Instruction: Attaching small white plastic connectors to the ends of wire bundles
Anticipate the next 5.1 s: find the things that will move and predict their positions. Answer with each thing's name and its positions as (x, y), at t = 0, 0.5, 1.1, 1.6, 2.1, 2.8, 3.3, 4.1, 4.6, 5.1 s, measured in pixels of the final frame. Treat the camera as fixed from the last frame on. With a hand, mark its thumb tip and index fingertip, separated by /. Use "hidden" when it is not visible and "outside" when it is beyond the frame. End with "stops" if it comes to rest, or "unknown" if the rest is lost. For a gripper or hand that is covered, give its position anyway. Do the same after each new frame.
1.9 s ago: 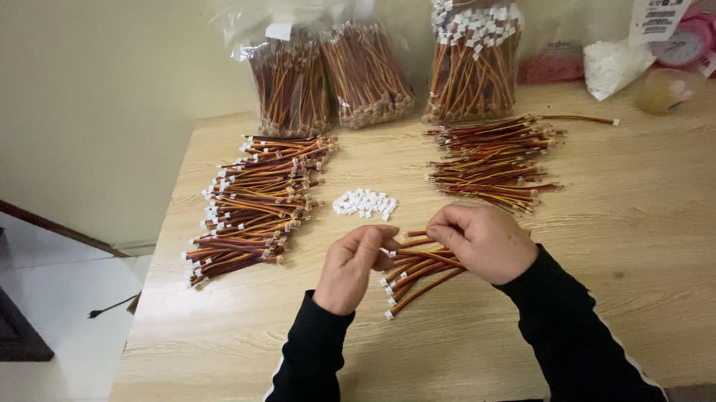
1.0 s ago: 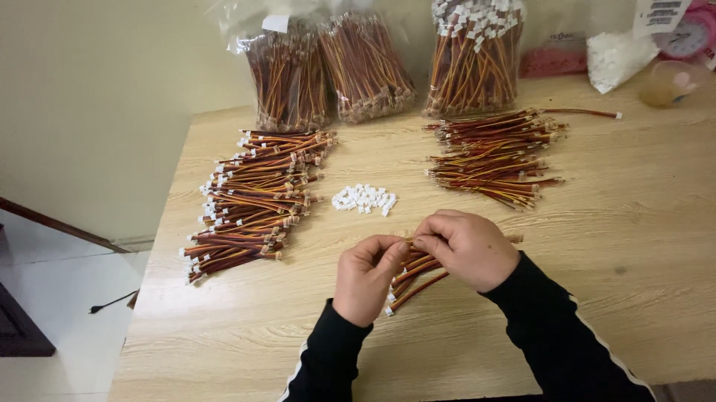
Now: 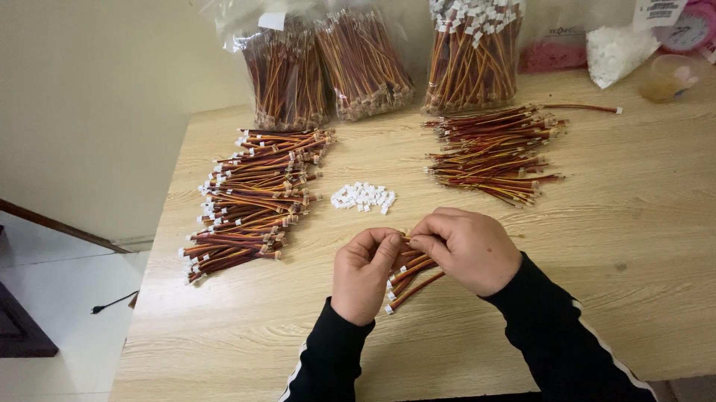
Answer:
red, yellow and brown wire bundle: (409, 238) (411, 238) (411, 237) (410, 238) (409, 221) (404, 224) (406, 238) (426, 239) stops
small white plastic connector: hidden hidden hidden hidden hidden (364, 204) (390, 237) stops
left hand: (398, 237)/(403, 237) (393, 237)/(402, 237) (382, 230)/(397, 231) (401, 241)/(404, 242) (357, 218)/(355, 209) (366, 210)/(362, 200) (382, 238)/(389, 232) (386, 243)/(394, 235) (386, 242)/(391, 231) (385, 241)/(390, 229)
right hand: (413, 237)/(418, 243) (418, 236)/(422, 241) (418, 236)/(422, 241) (414, 243)/(420, 247) (418, 218)/(423, 223) (414, 221)/(415, 226) (414, 235)/(417, 242) stops

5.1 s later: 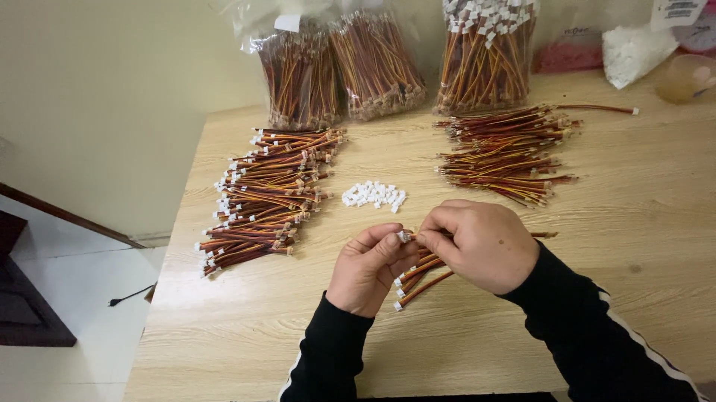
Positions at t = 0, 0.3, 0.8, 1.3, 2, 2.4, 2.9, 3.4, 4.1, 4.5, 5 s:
red, yellow and brown wire bundle: (431, 234) (431, 235) (415, 235) stops
right hand: (424, 234)/(430, 240) (422, 234)/(431, 238) (421, 236)/(429, 240) (416, 236)/(428, 241) (418, 232)/(424, 239) (415, 232)/(425, 239) (415, 233)/(424, 239) (413, 234)/(416, 237) (407, 231)/(414, 234) (416, 233)/(416, 238) (413, 234)/(414, 239)

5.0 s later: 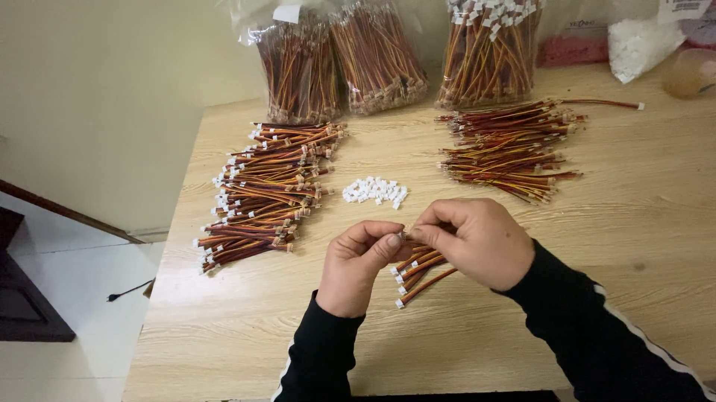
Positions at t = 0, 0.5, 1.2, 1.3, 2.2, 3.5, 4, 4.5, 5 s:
red, yellow and brown wire bundle: (416, 234) (415, 233) (417, 229) (416, 229) (415, 228) (414, 229) (408, 227) (400, 216) (396, 212)
small white plastic connector: (402, 234) (404, 232) (405, 229) (406, 229) (404, 229) (405, 228) (401, 227) (396, 219) (390, 212)
left hand: (397, 238)/(398, 228) (399, 236)/(399, 224) (399, 233)/(400, 224) (398, 232)/(399, 223) (394, 231)/(397, 221) (396, 230)/(398, 222) (393, 230)/(395, 223) (390, 223)/(391, 216) (385, 217)/(384, 207)
right hand: (416, 232)/(418, 237) (417, 232)/(419, 234) (421, 227)/(419, 233) (419, 229)/(419, 232) (419, 228)/(421, 234) (412, 223)/(414, 232) (407, 227)/(413, 231) (400, 218)/(403, 221) (397, 207)/(399, 212)

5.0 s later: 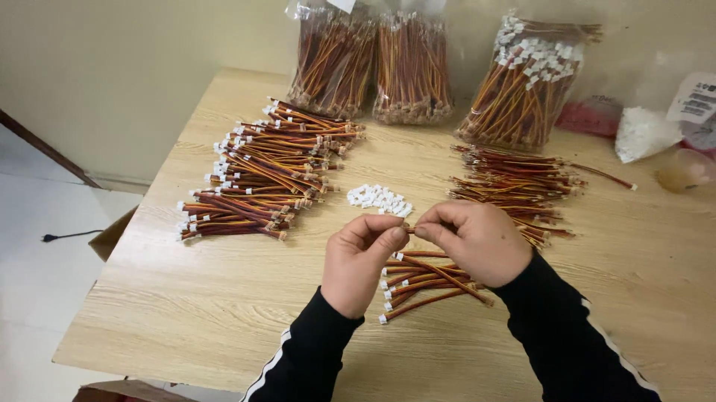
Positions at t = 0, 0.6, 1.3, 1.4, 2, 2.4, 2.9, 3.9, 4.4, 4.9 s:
red, yellow and brown wire bundle: (415, 230) (418, 235) (418, 238) (417, 241) (417, 243) (415, 248) (414, 241) (439, 254) stops
small white plastic connector: (405, 228) (404, 231) (404, 233) (406, 236) (408, 238) hidden hidden (393, 255) stops
left hand: (400, 231)/(399, 221) (399, 236)/(401, 227) (399, 236)/(402, 228) (401, 238)/(404, 230) (406, 241)/(409, 231) (403, 245)/(407, 236) (410, 238)/(410, 229) (403, 250)/(406, 239) (411, 255)/(413, 244) (414, 256)/(417, 246)
right hand: (418, 226)/(418, 231) (426, 233)/(421, 241) (428, 245)/(422, 252) (426, 247)/(422, 253) (428, 247)/(427, 257) (425, 245)/(430, 255) (429, 239)/(430, 242) (547, 218)/(549, 216) (538, 215)/(542, 213) (548, 213)/(549, 210)

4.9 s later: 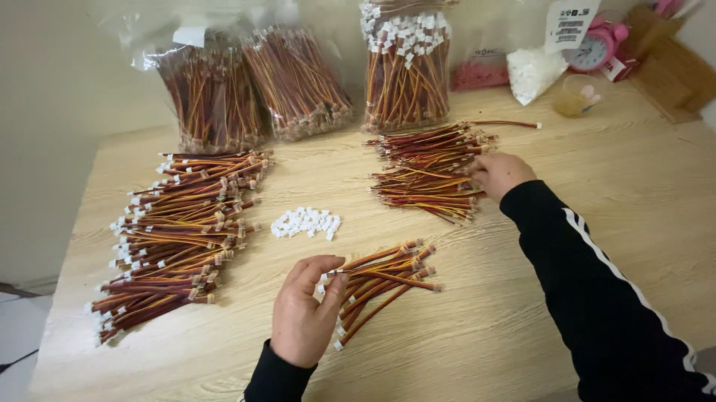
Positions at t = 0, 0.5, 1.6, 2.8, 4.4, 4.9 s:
red, yellow and brown wire bundle: (439, 175) (442, 165) (362, 243) (361, 237) hidden hidden
left hand: (340, 276)/(342, 264) (342, 278)/(345, 270) (377, 257)/(370, 228) (312, 267)/(318, 266) (207, 214)/(185, 200) (231, 228)/(214, 213)
right hand: (472, 177)/(472, 173) (477, 168)/(470, 165) (365, 242)/(355, 234) (398, 200)/(403, 210) unknown

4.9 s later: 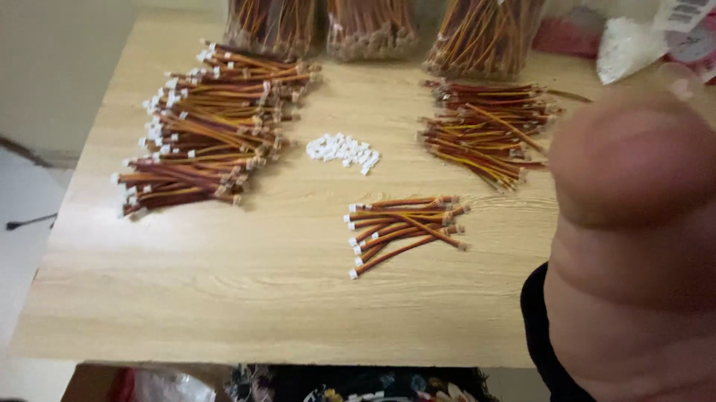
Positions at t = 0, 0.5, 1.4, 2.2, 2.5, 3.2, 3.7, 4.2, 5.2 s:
red, yellow and brown wire bundle: hidden hidden (411, 171) (381, 191) (383, 188) (394, 180) (399, 171) (394, 176) (379, 200)
small white plastic connector: hidden hidden hidden hidden hidden hidden hidden (361, 167) (366, 195)
left hand: (279, 133)/(264, 114) (267, 120)/(236, 77) (382, 182)/(384, 188) (372, 191)/(373, 192) (368, 189)/(366, 191) (330, 174)/(336, 176) (372, 179)/(358, 169) (359, 171)/(355, 173) (356, 194)/(365, 183)

